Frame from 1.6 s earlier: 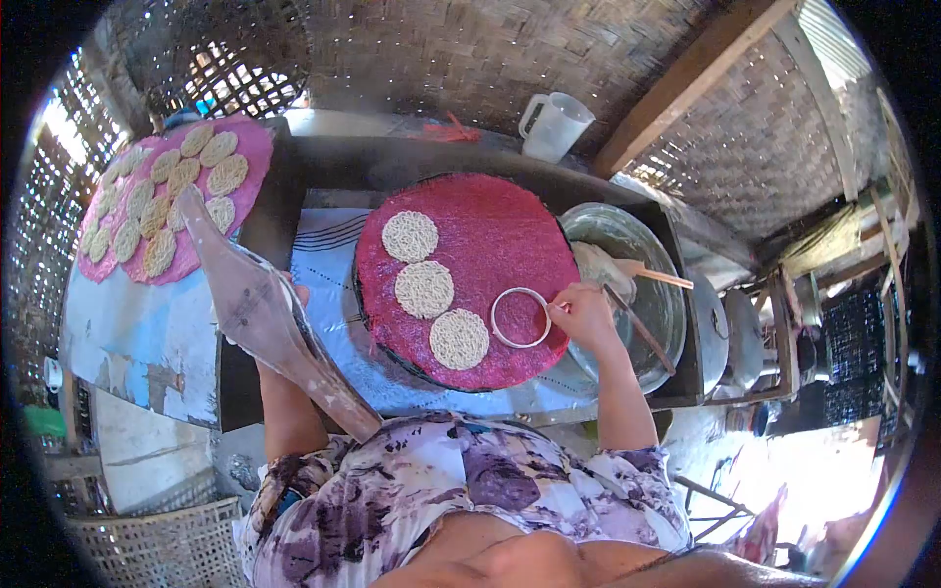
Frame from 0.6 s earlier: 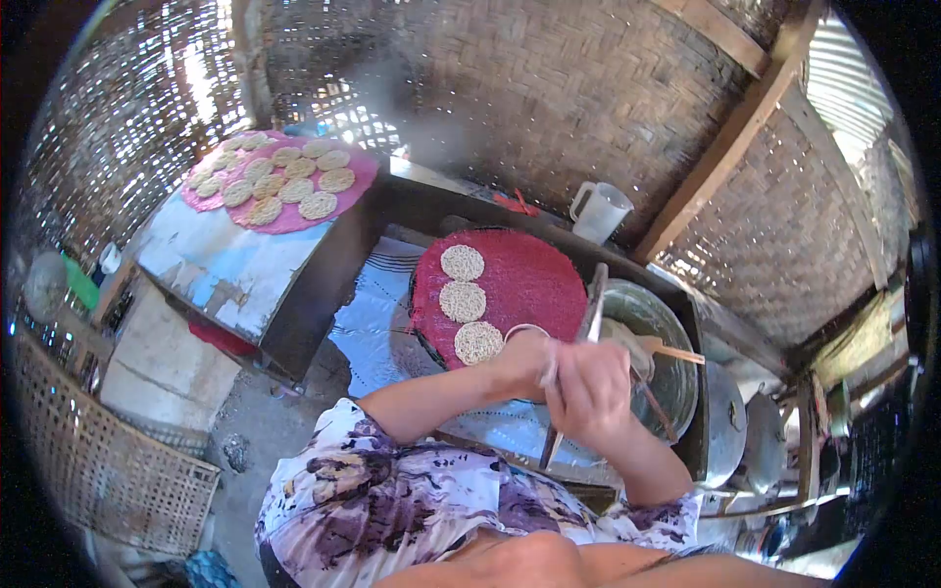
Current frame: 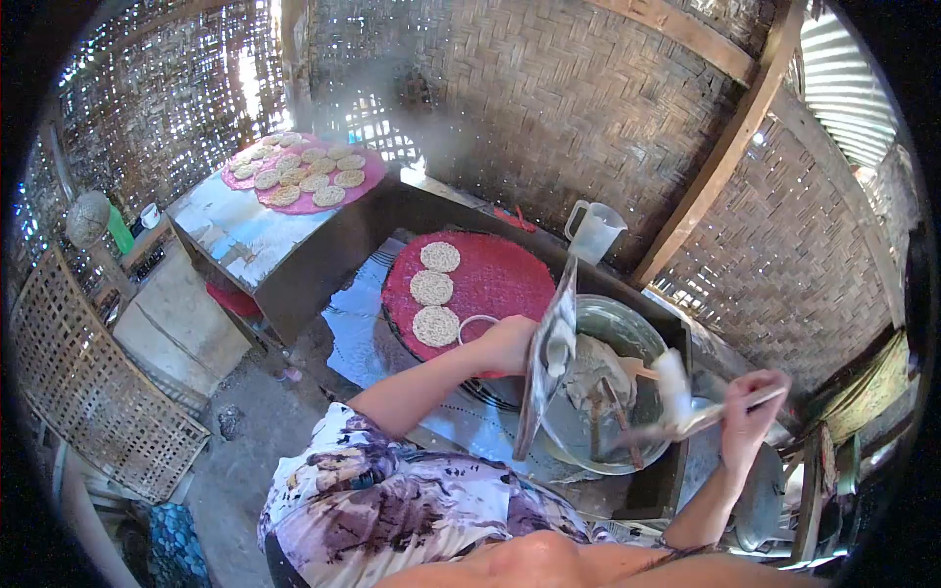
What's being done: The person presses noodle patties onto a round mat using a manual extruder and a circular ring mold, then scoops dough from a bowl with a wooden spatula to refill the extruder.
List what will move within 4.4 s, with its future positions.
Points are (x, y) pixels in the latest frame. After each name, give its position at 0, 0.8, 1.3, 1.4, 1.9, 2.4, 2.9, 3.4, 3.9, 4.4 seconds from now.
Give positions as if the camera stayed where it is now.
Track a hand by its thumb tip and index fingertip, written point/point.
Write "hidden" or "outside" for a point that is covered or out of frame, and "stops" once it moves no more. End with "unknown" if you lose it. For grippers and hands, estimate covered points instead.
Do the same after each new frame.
wooden extruder body with metal barrel: (550, 350) (476, 345) (472, 354) (468, 358) (442, 362) (448, 366) (432, 373) (408, 377) (444, 363) (613, 303)
wooden-handled white plunger: (682, 412) (566, 337) (549, 370) (547, 371) (523, 372) (526, 376) (513, 384) (491, 385) (517, 383) hidden
dark wooden spatula: (619, 416) (626, 398) (605, 372) (598, 373) (589, 399) (597, 389) (574, 398) (557, 403) (591, 405) (698, 414)
left hand: (544, 364)/(544, 350) (513, 342)/(505, 325) (514, 358)/(497, 338) (521, 366)/(493, 341) (498, 374)/(470, 347) (492, 373)/(471, 346) (468, 395)/(452, 375) (440, 388)/(427, 369) (470, 366)/(461, 345) (620, 307)/(620, 277)
right hand: (735, 387)/(758, 378) (627, 422)/(632, 408) (617, 393)/(615, 383) (607, 393)/(605, 383) (580, 393)/(583, 400) (595, 382)/(600, 395) (569, 402)/(573, 403) (552, 398)/(553, 407) (588, 410)/(589, 417) (715, 419)/(697, 429)

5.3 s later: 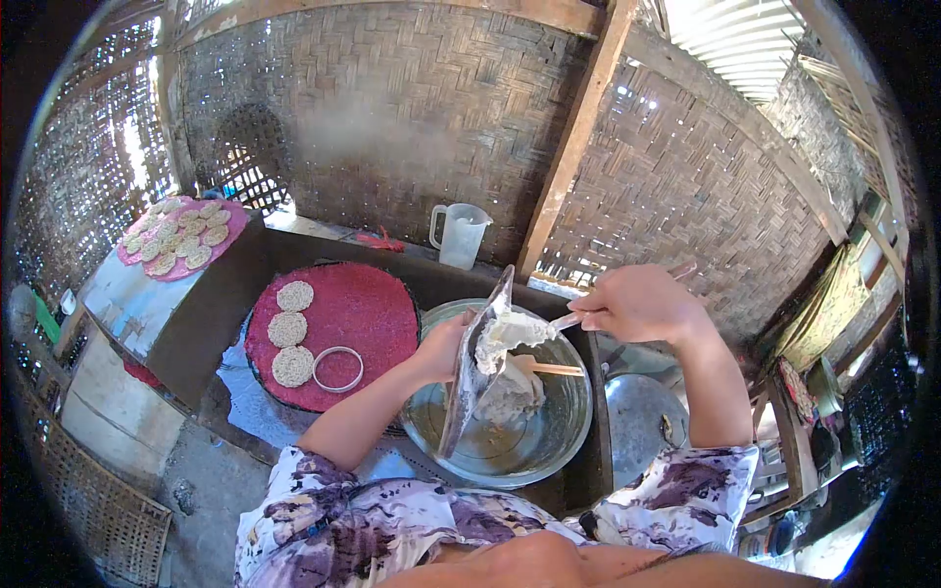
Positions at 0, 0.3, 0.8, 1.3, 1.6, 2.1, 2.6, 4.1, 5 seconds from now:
wooden extruder body with metal barrel: (476, 353) (480, 347) (447, 331) (458, 341) (457, 340) (458, 347) (422, 313) (458, 346) (442, 317)
wooden-handled white plunger: hidden hidden (468, 375) (469, 377) (468, 369) (467, 378) (454, 373) (468, 380) (459, 355)
dark wooden spatula: (576, 318) (575, 303) (551, 315) (529, 313) (544, 285) (532, 315) (519, 336) (534, 313) (506, 323)
left hand: (491, 358)/(493, 332) (493, 354)/(489, 322) (457, 327)/(461, 312) (465, 336)/(463, 317) (462, 341)/(456, 317) (464, 346)/(461, 323) (435, 299)/(452, 295) (464, 343)/(459, 322) (444, 322)/(441, 302)
right hand: (589, 323)/(582, 310) (535, 342)/(529, 327) (568, 318)/(569, 308) (511, 333)/(515, 323) (554, 295)/(564, 285) (510, 339)/(516, 331) (516, 342)/(527, 330) (523, 328)/(531, 323) (517, 338)/(525, 331)

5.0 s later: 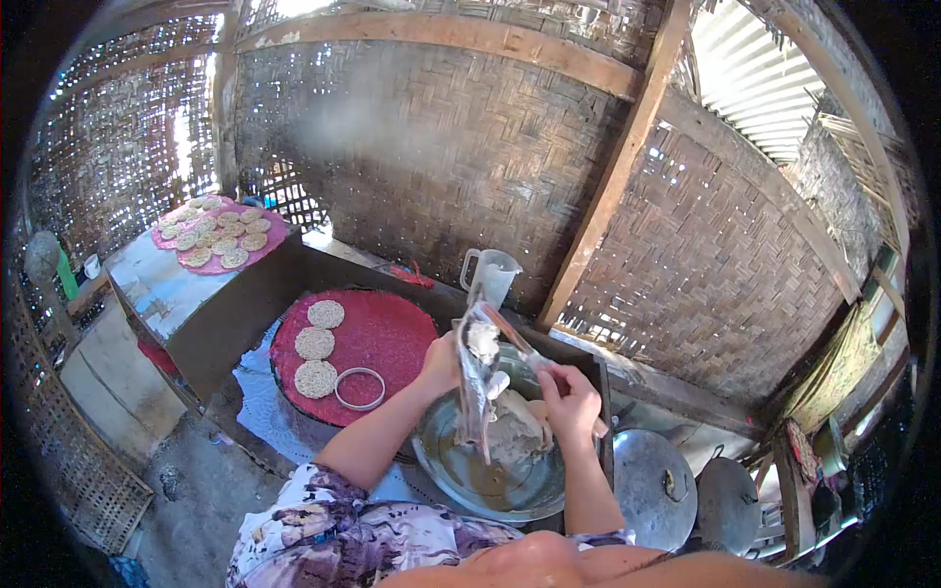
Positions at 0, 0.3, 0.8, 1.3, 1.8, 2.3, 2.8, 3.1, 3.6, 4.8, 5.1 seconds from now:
wooden extruder body with metal barrel: (476, 353) (468, 355) (475, 363) (468, 362) (465, 368) (440, 334) (392, 318) (406, 317) (417, 324) (187, 387) (130, 424)
wooden-handled white plunger: (488, 390) (485, 403) (487, 405) (480, 408) (481, 412) (462, 404) (468, 357) (490, 364) (494, 364) (272, 378) (183, 426)
dark wooden spatula: (538, 363) (529, 393) (532, 402) (536, 399) (537, 402) (489, 391) (541, 425) (507, 431) (491, 439) (516, 445) (538, 468)
left hand: (478, 357)/(477, 338) (462, 341)/(476, 340) (475, 365)/(477, 355) (470, 354)/(481, 352) (477, 349)/(486, 342) (435, 346)/(450, 348) (420, 326)/(419, 318) (449, 345)/(438, 321) (465, 349)/(453, 321) (202, 386)/(200, 371) (131, 425)/(132, 407)
right hand: (546, 377)/(554, 371) (527, 399)/(536, 389) (528, 404)/(537, 396) (543, 405)/(551, 398) (548, 407)/(554, 399) (510, 407)/(515, 397) (551, 436)/(549, 434) (530, 442)/(525, 446) (516, 450)/(516, 454) (501, 445)/(510, 424) (447, 389)/(440, 396)

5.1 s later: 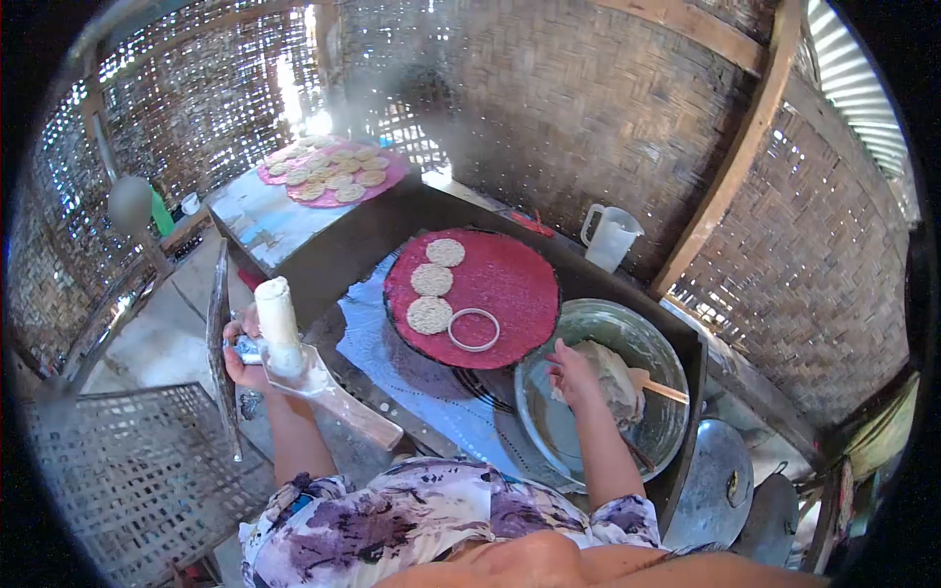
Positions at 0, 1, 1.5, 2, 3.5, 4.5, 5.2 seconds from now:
wooden extruder body with metal barrel: (226, 350) (263, 236) (368, 260) (399, 263) (424, 281) (427, 271) (419, 275)
wooden-handled white plunger: (285, 353) (313, 276) (415, 291) (394, 253) (456, 265) (443, 260) (435, 270)
left hand: (227, 351)/(231, 333) (267, 252)/(273, 240) (379, 273)/(411, 215) (406, 291)/(421, 247) (414, 197)/(437, 200) (411, 198)/(414, 211) (399, 203)/(406, 223)
right hand: (559, 342)/(551, 348) (452, 381)/(444, 384) (445, 284)/(426, 260) (384, 299)/(387, 238) (482, 279)/(460, 323) (456, 283)/(465, 307) (442, 298)/(458, 321)

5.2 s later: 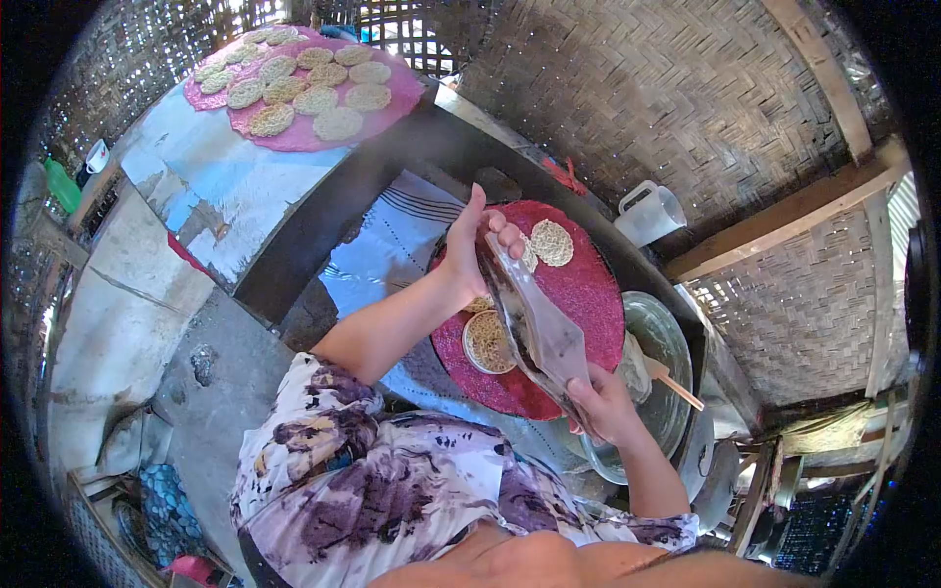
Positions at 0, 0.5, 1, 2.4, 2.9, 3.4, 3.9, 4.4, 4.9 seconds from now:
white ring mold: (491, 343) (491, 343) (492, 343) (533, 307) stops
wooden extruder body with metal barrel: (523, 329) (508, 278) (369, 264) (433, 262) (550, 292) (570, 310) (567, 283) (551, 304) (599, 273)
wooden-handled white plunger: (550, 326) (523, 272) (356, 253) (442, 257) (586, 289) (589, 301) (582, 278) (565, 301) (613, 270)
left hand: (468, 182)/(488, 226) (519, 293)/(525, 258) (399, 236)/(414, 227) (458, 258)/(459, 239) (531, 119)/(593, 151) (526, 162)/(569, 185) (512, 141)/(552, 166) (497, 163)/(534, 191) (599, 288)/(603, 266)
right hand: (573, 381)/(560, 379) (566, 352)/(554, 311) (530, 342)/(535, 345) (569, 309)/(571, 307) (612, 319)/(562, 337) (615, 324)/(589, 356) (604, 303)/(593, 330) (590, 326)/(581, 354) (629, 309)/(617, 313)

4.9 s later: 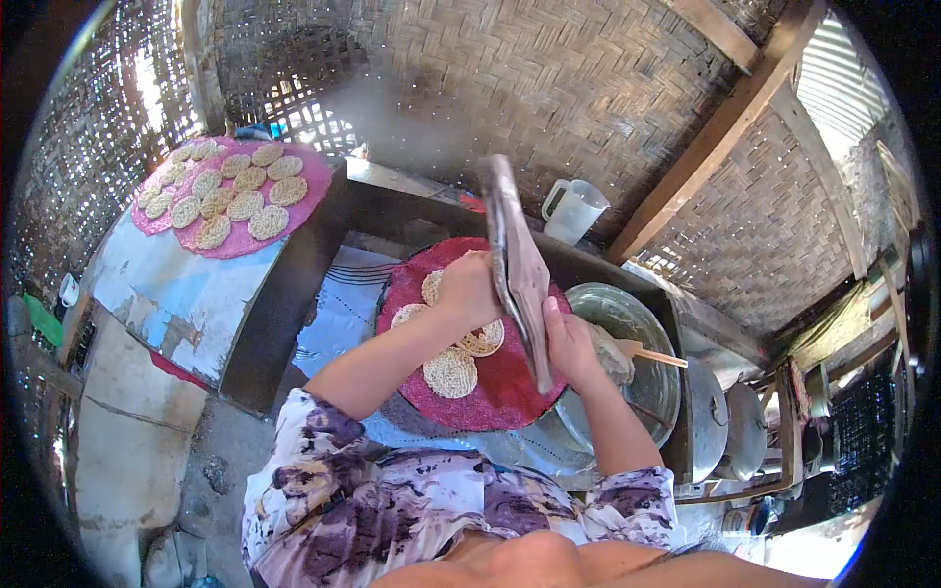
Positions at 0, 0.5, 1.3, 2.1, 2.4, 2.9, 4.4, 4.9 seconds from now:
wooden extruder body with metal barrel: (512, 279) (577, 402) (642, 384) (573, 438) (569, 427) (558, 426) (519, 407) (524, 418)
wooden-handled white plunger: (523, 272) (602, 412) (687, 375) (621, 404) (617, 409) (614, 408) (589, 400) (599, 407)
dark wooden spatula: hidden hidden hidden (603, 406) (597, 389) (603, 394) (596, 399) (628, 401)
left hand: (515, 293)/(514, 273) (547, 414)/(553, 401) (665, 387)/(664, 367) (599, 434)/(572, 409) (595, 430)/(567, 403) (586, 437)/(563, 392) (552, 419)/(528, 387) (559, 427)/(542, 397)
right hand: (548, 301)/(545, 308) (574, 433)/(581, 410) (716, 415)/(722, 400) (616, 405)/(616, 406) (596, 389)/(596, 390) (596, 390)/(603, 407) (596, 408)/(602, 406) (626, 407)/(619, 407)

